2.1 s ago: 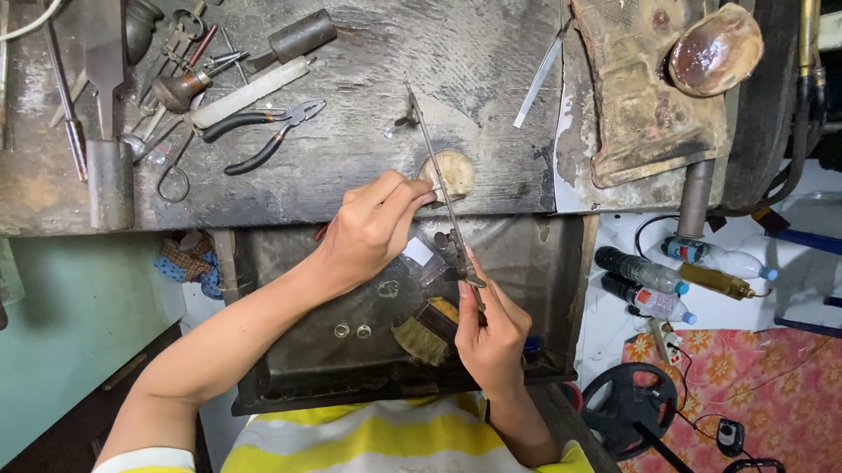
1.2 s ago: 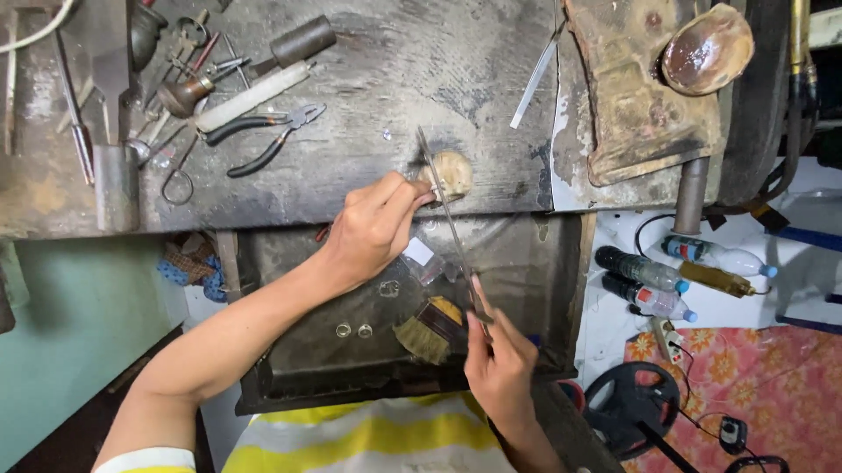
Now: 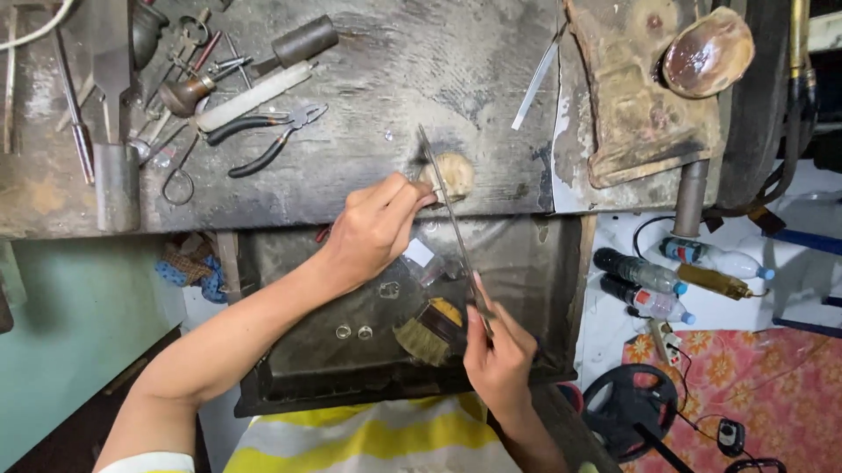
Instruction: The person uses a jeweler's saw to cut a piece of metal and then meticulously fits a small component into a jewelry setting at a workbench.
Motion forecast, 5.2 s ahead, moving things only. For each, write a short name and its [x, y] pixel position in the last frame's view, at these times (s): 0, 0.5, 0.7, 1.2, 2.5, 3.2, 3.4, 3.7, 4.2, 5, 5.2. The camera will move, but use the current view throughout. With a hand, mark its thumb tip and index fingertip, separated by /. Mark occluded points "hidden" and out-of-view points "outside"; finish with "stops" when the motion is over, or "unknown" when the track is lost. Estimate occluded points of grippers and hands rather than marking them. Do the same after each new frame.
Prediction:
jeweler's saw: [462, 255] [451, 217] [465, 257] [462, 230] [523, 161] [523, 161] [523, 161] [523, 161] [523, 161] [511, 201] [449, 216]
short silver rod: hidden hidden hidden hidden [412, 224] [391, 290] [387, 304] [381, 321] stops
small silver pronged setting: [439, 191] [439, 193] [438, 189] hidden [539, 247] [476, 236] [465, 252] [465, 253] [458, 218] hidden hidden
left hand: [428, 195]/[408, 214] [428, 194]/[410, 209] [427, 194]/[405, 213] [431, 196]/[412, 211] [410, 222]/[429, 195] [394, 319]/[399, 308] [419, 286]/[423, 273] [452, 262]/[463, 238] [454, 228]/[459, 209] [443, 183]/[456, 174] [449, 182]/[453, 162]
right hand: [469, 314]/[479, 337] [458, 284]/[474, 315] [472, 320]/[472, 312] [469, 298]/[474, 299] [536, 252]/[541, 250] [482, 240]/[479, 234] [466, 254]/[465, 256] [469, 248]/[473, 254] [464, 212]/[465, 220] [522, 251]/[528, 222] [477, 272]/[479, 246]

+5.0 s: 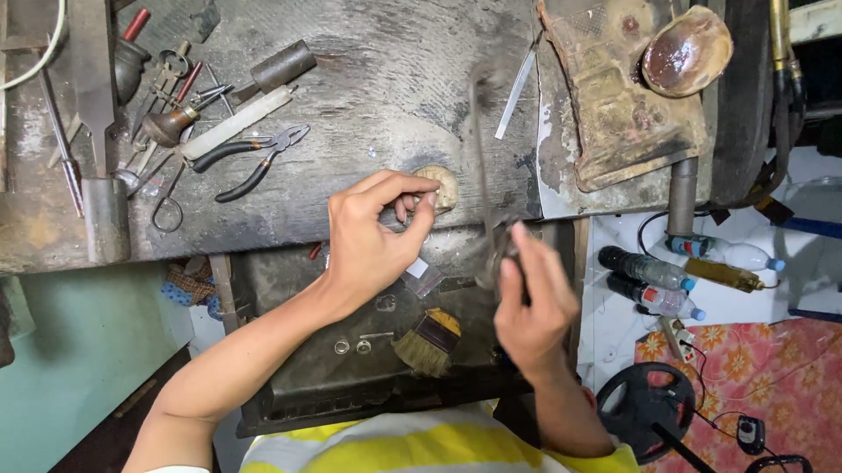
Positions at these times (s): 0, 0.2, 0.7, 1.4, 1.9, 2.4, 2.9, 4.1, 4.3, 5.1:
jeweler's saw: [497, 210] [437, 229] [427, 233] [505, 207] [504, 163] stops
small silver pronged setting: hidden hidden hidden hidden [420, 274] [432, 248] [429, 258] [454, 200] stops
silver ring band: [342, 347] [342, 347] [342, 347] [342, 347] [342, 347] [342, 347] hidden [447, 197] stops
left hand: [425, 197]/[437, 189] [432, 196]/[434, 176] [433, 194]/[415, 164] [423, 195]/[406, 178] [414, 284]/[401, 250] [373, 320]/[373, 305] [356, 355]/[358, 335] [444, 200]/[445, 200] [441, 200]/[444, 200] [437, 198]/[445, 198]
right hand: [512, 260]/[515, 230] [468, 283]/[468, 256] [468, 279]/[460, 250] [530, 244]/[535, 222] [411, 300]/[413, 284] [437, 247]/[430, 249] [437, 259]/[429, 256] [468, 192]/[466, 199] stops

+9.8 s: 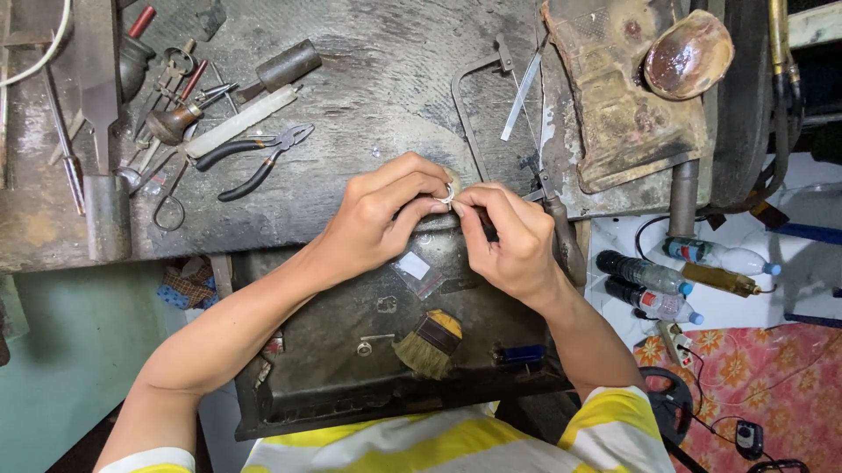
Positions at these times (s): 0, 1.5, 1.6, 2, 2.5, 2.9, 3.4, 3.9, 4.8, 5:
small silver pronged setting: [453, 201] [455, 201] [454, 200] [453, 195] [456, 192] [454, 197] [457, 203] [460, 206] [456, 211] [462, 216]
silver ring band: [446, 194] [444, 199] [444, 198] [444, 196] [447, 193] [443, 198] [444, 202] [446, 202] [443, 211] [452, 218]
left hand: [445, 195]/[447, 200] [447, 202]/[447, 194] [447, 202]/[446, 193] [443, 197]/[446, 187] [446, 193]/[456, 188] [442, 197]/[454, 189] [445, 200]/[453, 183] [448, 206]/[450, 185] [441, 205]/[451, 197] [435, 216]/[453, 212]
right hand: [466, 195]/[456, 206] [463, 190]/[465, 195] [463, 190]/[464, 197] [462, 200]/[462, 202] [463, 196]/[461, 198] [463, 202]/[459, 204] [460, 209]/[455, 206] [468, 214]/[470, 205] [458, 220]/[461, 214] [460, 221]/[460, 223]

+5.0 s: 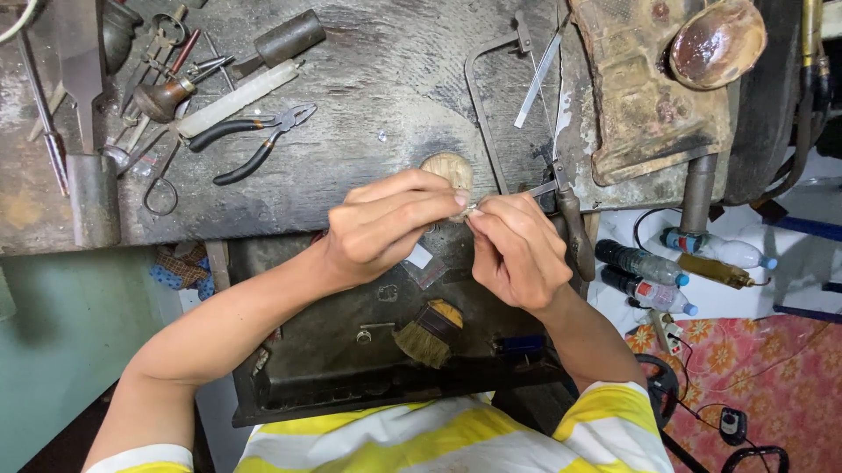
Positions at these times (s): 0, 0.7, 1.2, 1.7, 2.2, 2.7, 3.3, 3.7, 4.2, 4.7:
small silver pronged setting: [475, 210] [476, 191] [470, 198] [478, 196] [470, 205] [472, 204] [474, 200] [475, 200] [473, 211] [477, 219]
left hand: [447, 209]/[466, 205] [460, 206]/[468, 178] [462, 226]/[460, 190] [462, 217]/[465, 192] [465, 220]/[462, 204] [465, 219]/[461, 205] [468, 220]/[468, 201] [469, 219]/[466, 203] [466, 222]/[467, 211] [460, 219]/[471, 222]
right hand: [473, 215]/[473, 217] [480, 201]/[484, 193] [473, 213]/[478, 194] [479, 209]/[490, 186] [474, 213]/[474, 202] [478, 212]/[478, 198] [480, 209]/[484, 194] [478, 208]/[482, 196] [477, 216]/[480, 209] [478, 218]/[480, 219]

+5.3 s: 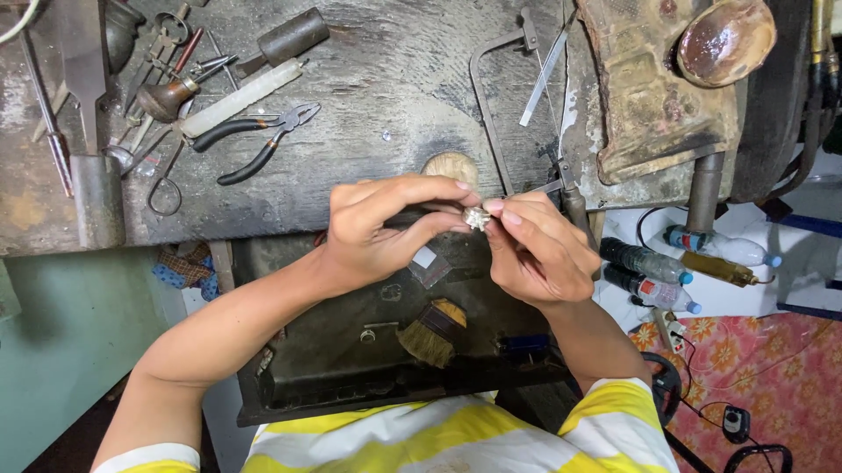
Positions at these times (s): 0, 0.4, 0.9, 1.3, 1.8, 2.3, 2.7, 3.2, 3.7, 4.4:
small silver pronged setting: [478, 219] [482, 223] [483, 220] [483, 210] [485, 198] [484, 198] [483, 200] [482, 198] [484, 201] [477, 214]
left hand: [465, 215]/[464, 191] [477, 216]/[482, 204] [482, 224]/[489, 203] [477, 225]/[480, 195] [476, 222]/[479, 187] [477, 220]/[479, 186] [475, 217]/[476, 185] [475, 217]/[477, 183] [476, 218]/[479, 199] [471, 226]/[470, 226]
right hand: [484, 214]/[497, 213] [484, 214]/[496, 216] [485, 208]/[504, 208] [479, 211]/[508, 201] [470, 217]/[506, 196] [469, 213]/[507, 189] [470, 212]/[503, 190] [468, 213]/[504, 189] [470, 209]/[493, 196] [470, 224]/[484, 215]

